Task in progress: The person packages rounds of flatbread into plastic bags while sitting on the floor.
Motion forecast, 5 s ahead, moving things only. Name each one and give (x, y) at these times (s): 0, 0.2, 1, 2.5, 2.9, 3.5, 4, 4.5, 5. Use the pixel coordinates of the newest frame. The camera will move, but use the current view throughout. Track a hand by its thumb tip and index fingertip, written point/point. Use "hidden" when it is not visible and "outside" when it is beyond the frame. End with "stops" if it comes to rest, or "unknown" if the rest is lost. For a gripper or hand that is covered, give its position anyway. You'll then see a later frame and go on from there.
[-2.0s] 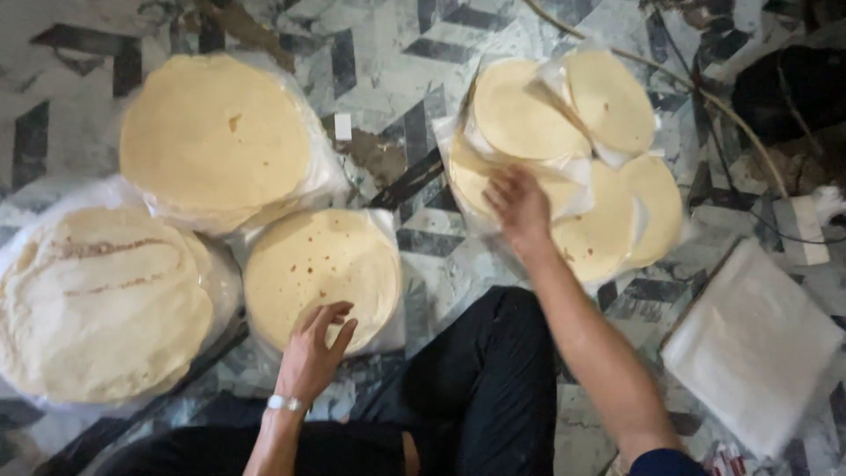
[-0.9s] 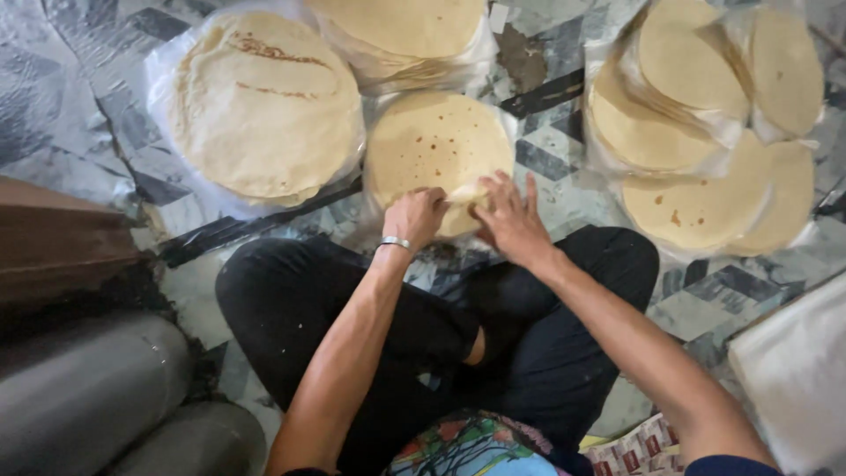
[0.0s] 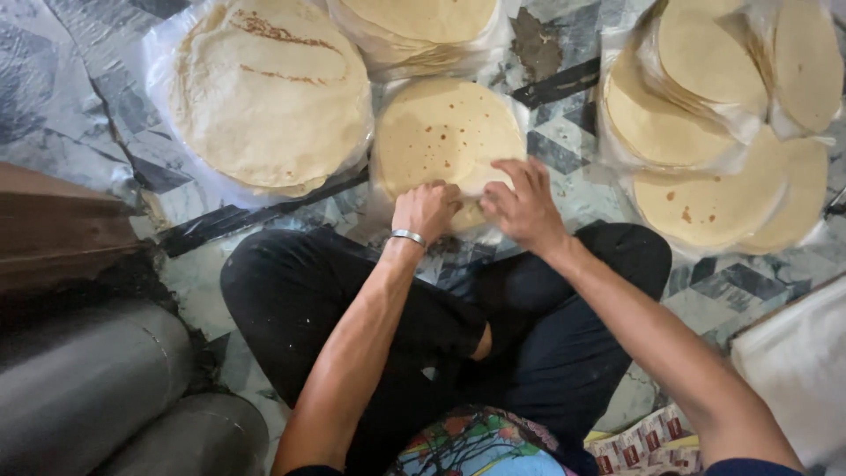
left hand: (459, 205)/(452, 202) (465, 197)/(453, 199) (457, 203)/(454, 194) (456, 204)/(453, 193) (459, 210)/(459, 193) (455, 202)/(462, 184) (464, 197)/(451, 191) stops

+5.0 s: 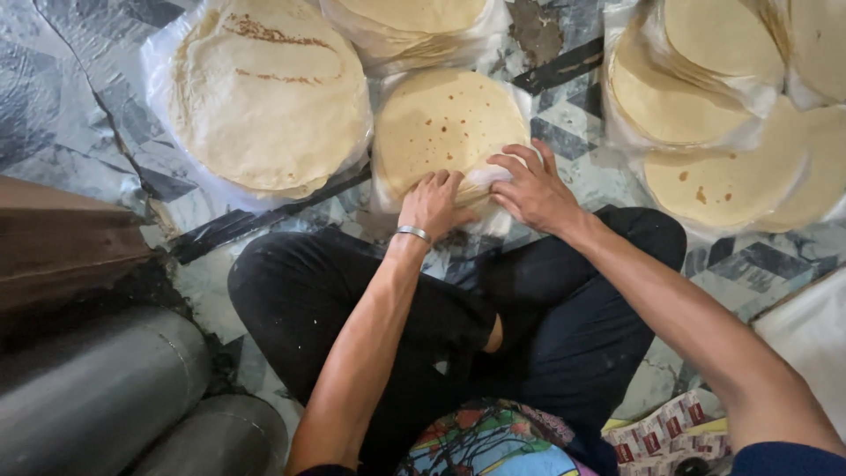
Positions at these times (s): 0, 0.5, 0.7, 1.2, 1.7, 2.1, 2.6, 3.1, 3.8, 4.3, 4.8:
left hand: (471, 209)/(458, 184) (457, 204)/(458, 179) (457, 202)/(457, 176) (459, 199)/(456, 177) (468, 200)/(463, 179) (451, 201)/(457, 179) (464, 223)/(457, 180) (461, 193)/(447, 183) (461, 202)/(448, 185) (467, 202)/(449, 185) (460, 206)/(451, 187)
right hand: (496, 204)/(497, 194) (485, 215)/(492, 192) (485, 213)/(486, 199) (489, 211)/(492, 203) (490, 217)/(491, 202) (497, 210)/(498, 201) (496, 192)/(497, 187) (490, 212)/(494, 205) (484, 214)/(481, 203) (491, 203)/(495, 198) (479, 223)/(480, 204)

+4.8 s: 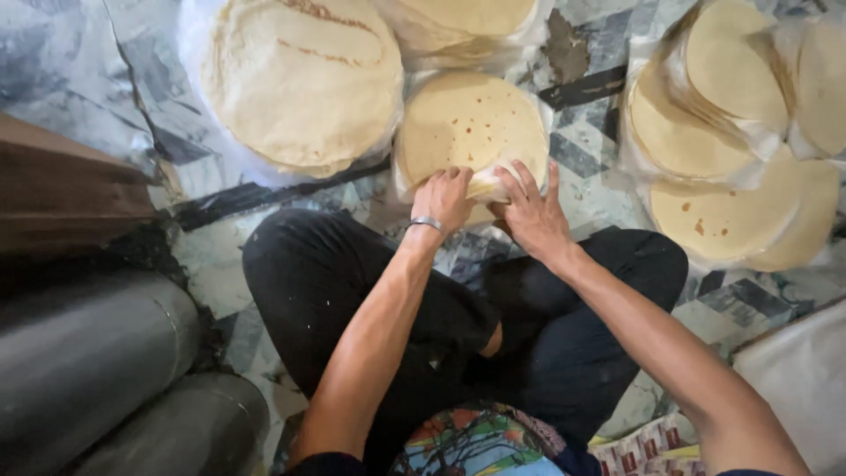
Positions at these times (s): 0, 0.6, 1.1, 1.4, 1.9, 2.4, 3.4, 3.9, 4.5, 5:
left hand: (473, 202)/(467, 182) (475, 206)/(467, 179) (468, 205)/(466, 177) (476, 202)/(467, 177) (474, 202)/(464, 179) (470, 205)/(467, 178) (469, 204)/(466, 175) (465, 216)/(465, 177) (482, 186)/(484, 167) (481, 175)/(471, 154)
right hand: (491, 220)/(493, 202) (490, 217)/(489, 198) (492, 218)/(489, 203) (500, 213)/(501, 204) (499, 216)/(503, 208) (488, 219)/(488, 205) (487, 220)/(482, 206) (498, 204)/(500, 196) (588, 153)/(531, 154) (536, 152)/(533, 135)

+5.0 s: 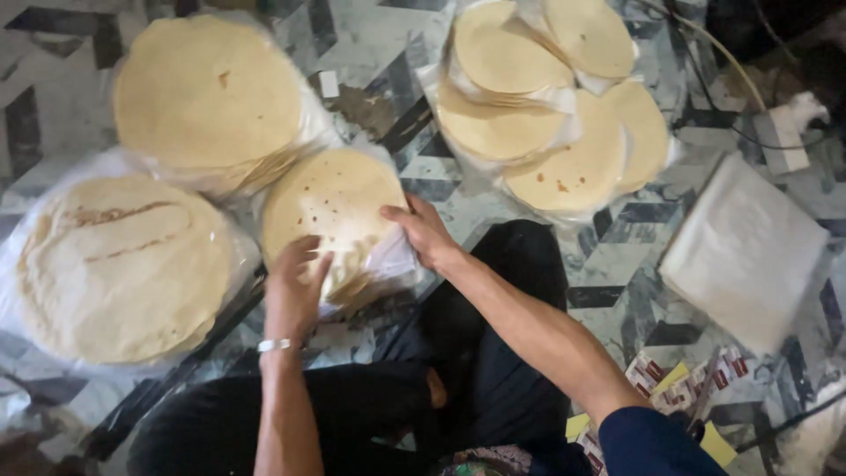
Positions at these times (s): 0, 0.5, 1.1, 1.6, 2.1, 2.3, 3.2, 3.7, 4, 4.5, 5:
stack of flatbreads with plastic sheets: (337, 222) (580, 24) (631, 99) stops
stack of flatbreads with plastic sheets: hidden (317, 234) (317, 234) (317, 234) (317, 234) (317, 234) (324, 223) (325, 220) (324, 215) (319, 218) (327, 215)
left hand: (336, 259)/(323, 244) (328, 266)/(318, 249) (321, 273)/(334, 271) (491, 419)/(472, 348) outside/(478, 433) (385, 329)/(387, 287) (352, 261)/(355, 260) (364, 267)/(357, 257) (350, 256)/(346, 250) (352, 270)/(351, 254) (347, 258)/(339, 253)
right hand: (384, 210)/(380, 194) (630, 14)/outside (453, 195)/(444, 203) (467, 395)/(411, 316) (496, 389)/(476, 335) (400, 295)/(391, 249) (383, 237)/(387, 233) (386, 252)/(388, 245) (376, 268)/(369, 246) (378, 251)/(378, 245) (382, 233)/(388, 231)

